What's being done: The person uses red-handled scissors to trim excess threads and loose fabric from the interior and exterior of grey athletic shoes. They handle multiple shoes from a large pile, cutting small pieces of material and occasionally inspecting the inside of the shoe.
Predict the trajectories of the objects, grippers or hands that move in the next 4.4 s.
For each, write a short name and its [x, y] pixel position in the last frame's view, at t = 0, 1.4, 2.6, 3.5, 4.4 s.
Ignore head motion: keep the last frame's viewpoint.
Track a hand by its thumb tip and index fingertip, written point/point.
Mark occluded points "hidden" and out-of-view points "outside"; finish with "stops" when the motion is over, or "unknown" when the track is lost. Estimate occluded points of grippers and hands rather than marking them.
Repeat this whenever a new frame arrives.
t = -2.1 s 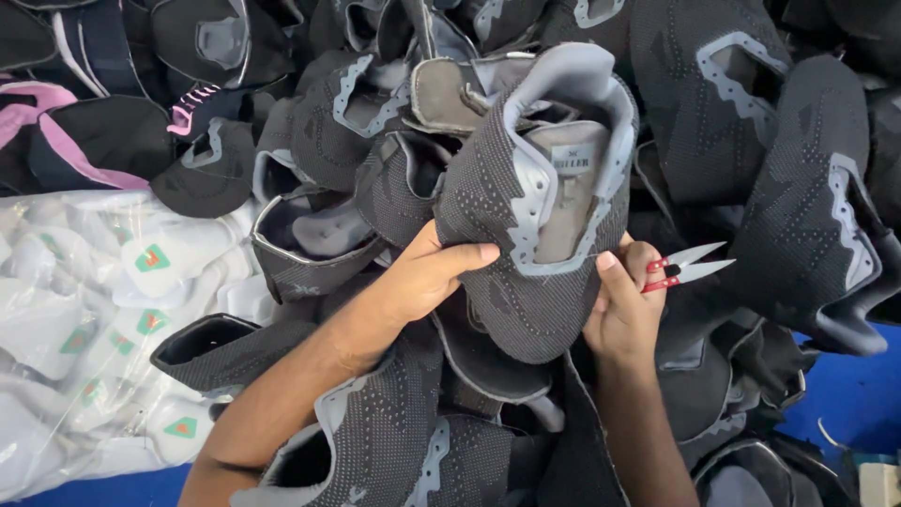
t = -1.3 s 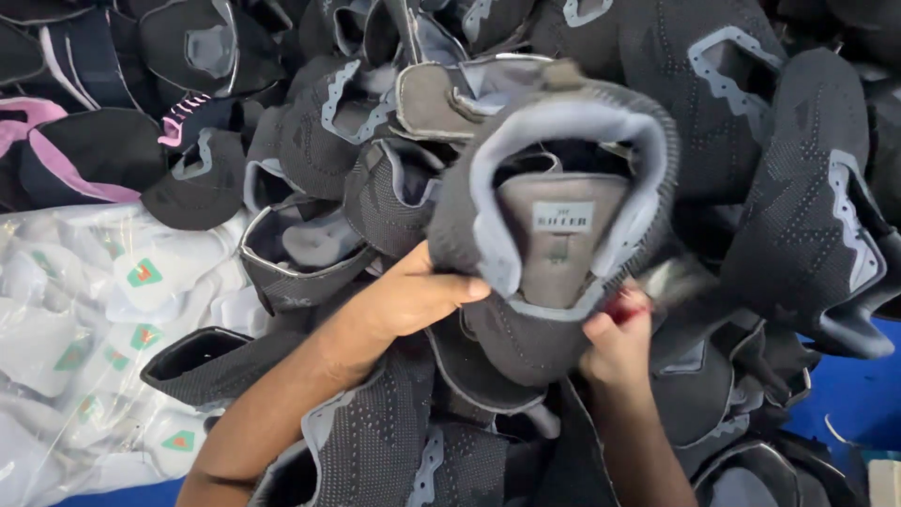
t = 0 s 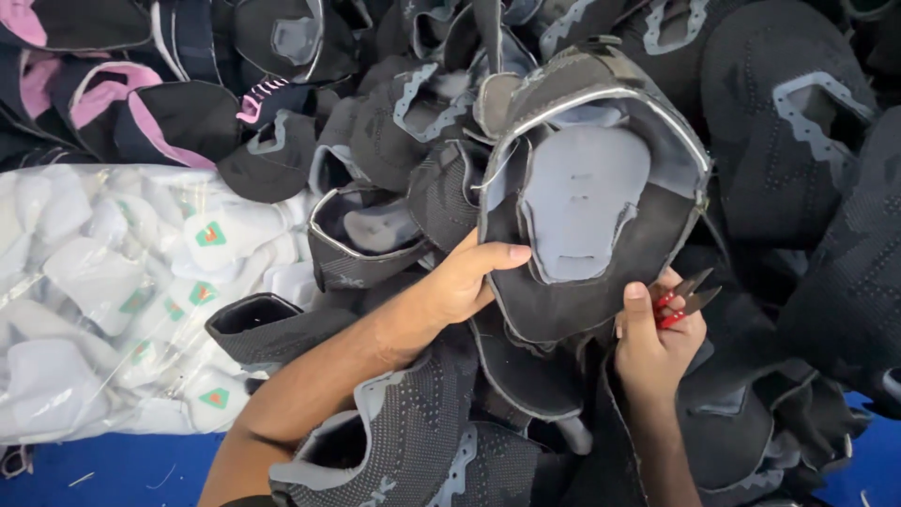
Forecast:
red-handled thread snips: [681, 301] [709, 345] hidden outside hidden
grey knit shoe upper: [588, 197] [601, 249] [606, 385] hidden hidden
grey knit shoe upper: [852, 268] [852, 268] [852, 268] [852, 268] outside
left hand: [521, 251]/[554, 210] [515, 237]/[592, 225] [620, 274]/[617, 256] [602, 325]/[630, 286] [588, 255]/[609, 247]
right hand: [636, 285]/[640, 266] [659, 301]/[687, 300] [741, 269]/[749, 263] outside [811, 396]/outside

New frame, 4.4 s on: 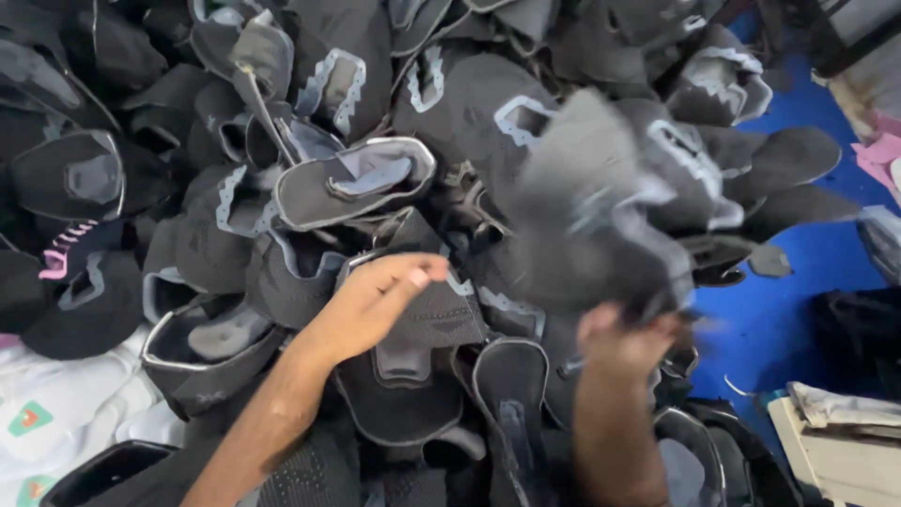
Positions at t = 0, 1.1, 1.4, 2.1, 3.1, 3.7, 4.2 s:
red-handled thread snips: hidden [509, 500] [417, 472] [467, 391] [499, 349] [508, 334] [499, 334]
grey knit shoe upper: [598, 211] [391, 374] [371, 334] [408, 293] [390, 291] [387, 300] [373, 312]
left hand: [414, 275]/[434, 263] [261, 301]/[321, 253] [312, 467]/[349, 390] [273, 264]/[323, 233] [451, 321]/[450, 316] [442, 308]/[441, 307] [417, 285]/[428, 280]
right hand: [583, 317]/[642, 258] [457, 493]/[439, 479] [386, 479]/[367, 462] [450, 436]/[459, 393] [510, 347]/[485, 370] [520, 328]/[495, 349] [514, 330]/[489, 352]

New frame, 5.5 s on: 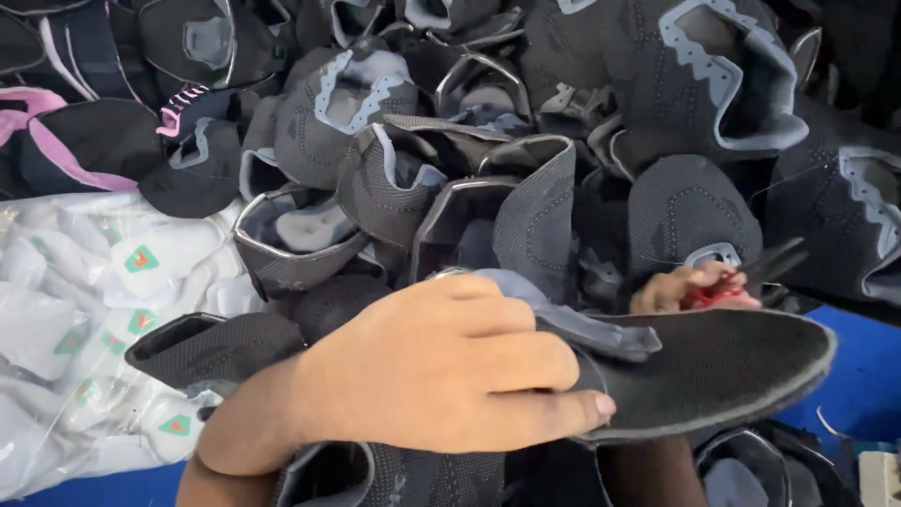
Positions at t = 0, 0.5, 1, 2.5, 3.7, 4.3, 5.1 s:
red-handled thread snips: [743, 279] [754, 277] [773, 272] hidden [567, 339] [607, 338] [570, 186]
grey knit shoe upper: [662, 369] [529, 262] [525, 278] [519, 294] [520, 291] [518, 290] [520, 129]
left hand: [552, 398]/[589, 395] [497, 298]/[502, 182] [551, 447]/[539, 428] [586, 278]/[555, 304] [558, 289]/[556, 288] [439, 139]/[475, 143] [419, 140]/[479, 127]
right hand: [729, 300]/[688, 277] [786, 300]/[707, 285] [809, 290]/[737, 296] [576, 346]/[603, 364] [549, 345]/[575, 348] [573, 322]/[618, 340] [547, 171]/[565, 201]

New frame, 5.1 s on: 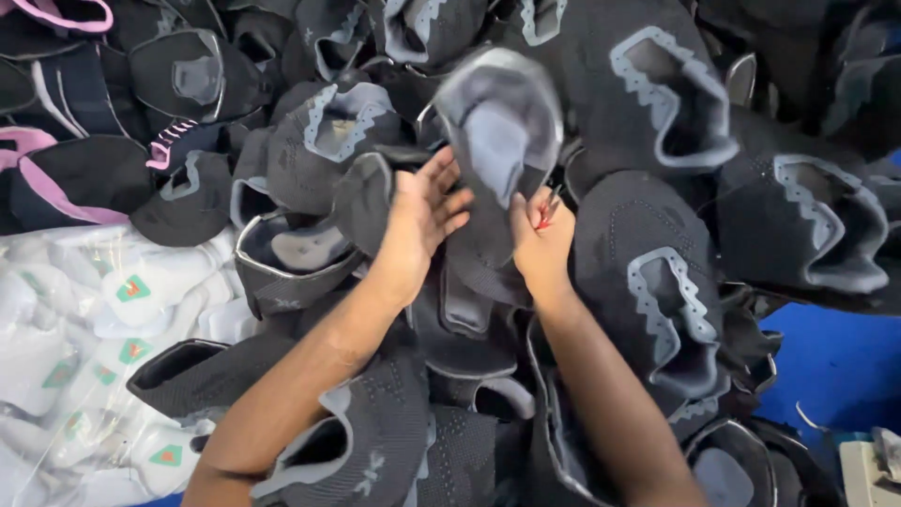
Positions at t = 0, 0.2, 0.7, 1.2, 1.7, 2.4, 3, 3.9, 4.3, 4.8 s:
red-handled thread snips: [546, 211] [556, 234] [584, 298] [588, 292] [593, 284] [552, 261] [542, 255] [553, 263] stops
grey knit shoe upper: [496, 162] [495, 159] [523, 223] [519, 215] [525, 202] [517, 210] [534, 214] [525, 198] [522, 200] [542, 214]
left hand: [400, 178]/[456, 163] [401, 175]/[454, 164] [460, 214]/[520, 222] [498, 229]/[506, 213] [493, 231]/[502, 231] [476, 220]/[496, 228] [490, 239]/[496, 261] [477, 222]/[498, 228] [481, 222]/[504, 223] [494, 239]/[509, 249]
right hand: [524, 198]/[542, 225] [531, 205]/[551, 232] [553, 266]/[577, 294] [569, 290]/[570, 260] [590, 288]/[580, 263] [534, 267]/[547, 265] [533, 266]/[549, 274] [537, 265]/[557, 275] stops

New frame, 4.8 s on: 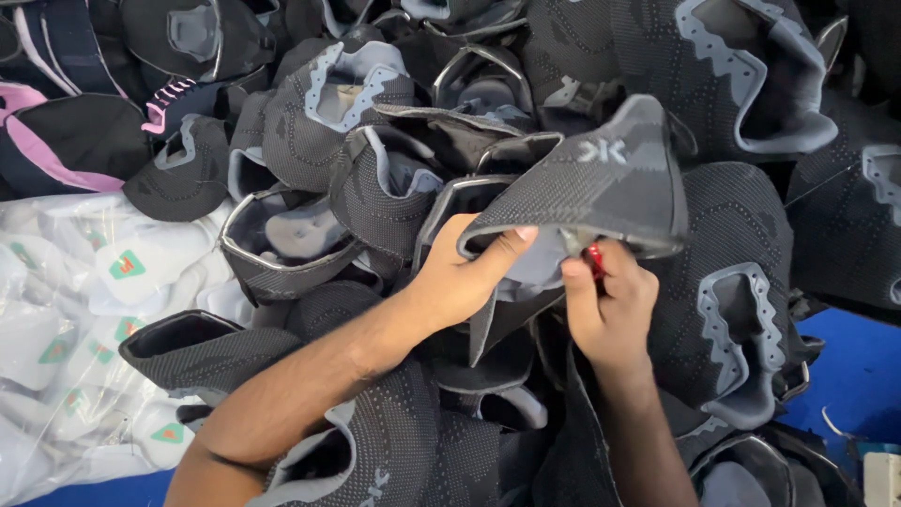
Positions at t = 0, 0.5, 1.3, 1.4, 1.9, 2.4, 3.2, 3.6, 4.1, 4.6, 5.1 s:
red-handled thread snips: [587, 253] [579, 260] [621, 265] [611, 262] [578, 252] [613, 288] [601, 295] [596, 297] [605, 272] [629, 282] [647, 283]
grey knit shoe upper: [577, 204] [546, 189] [555, 202] [545, 202] [555, 203] [543, 204] [491, 153] [540, 165] [528, 157] [581, 177] [584, 184]
left hand: [522, 229]/[536, 240] [500, 198]/[519, 173] [510, 206]/[528, 219] [504, 200]/[527, 200] [514, 209]/[534, 213] [504, 204]/[521, 188] [460, 189]/[486, 156] [495, 218]/[507, 175] [486, 217]/[501, 171] [495, 250]/[521, 198] [538, 264]/[547, 214]
right hand: [569, 256]/[585, 270] [559, 264]/[581, 272] [590, 269]/[586, 273] [590, 270]/[588, 273] [570, 263]/[579, 281] [591, 278]/[603, 244] [580, 287]/[581, 290] [550, 269]/[575, 256] [583, 251]/[602, 247] [596, 262]/[594, 278] [618, 258]/[610, 261]

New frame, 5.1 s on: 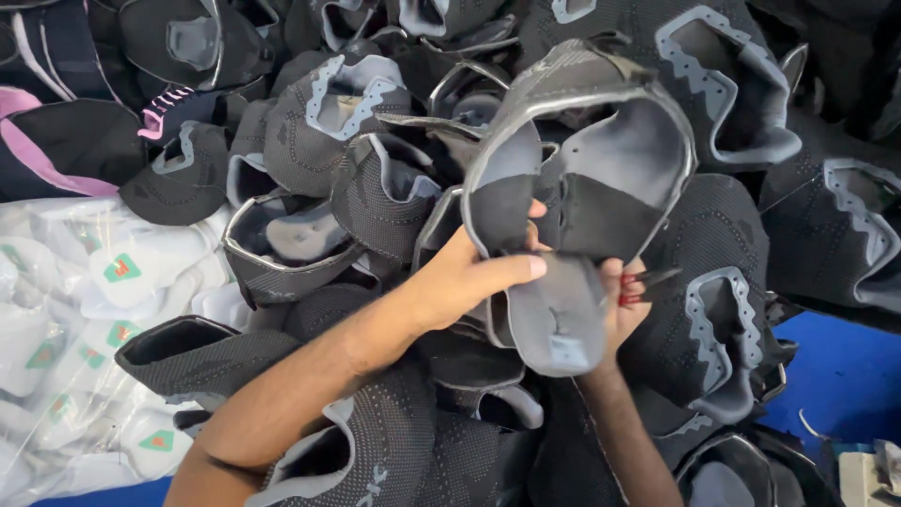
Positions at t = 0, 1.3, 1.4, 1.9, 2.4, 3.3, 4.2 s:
red-handled thread snips: [638, 286] [562, 272] [563, 271] [568, 266] [564, 271] [564, 272] [639, 283]
grey knit shoe upper: [577, 190] [490, 125] [490, 125] [480, 126] [504, 133] [540, 135] [536, 142]
left hand: [534, 266]/[542, 218] [527, 250]/[497, 157] [528, 254]/[499, 158] [525, 255]/[494, 151] [532, 266]/[507, 160] [526, 237]/[526, 179] [521, 228]/[525, 183]
right hand: [610, 262]/[602, 265] [543, 269]/[557, 258] [544, 268]/[559, 259] [550, 263]/[565, 256] [548, 269]/[560, 265] [547, 272]/[562, 281] [616, 271]/[618, 253]

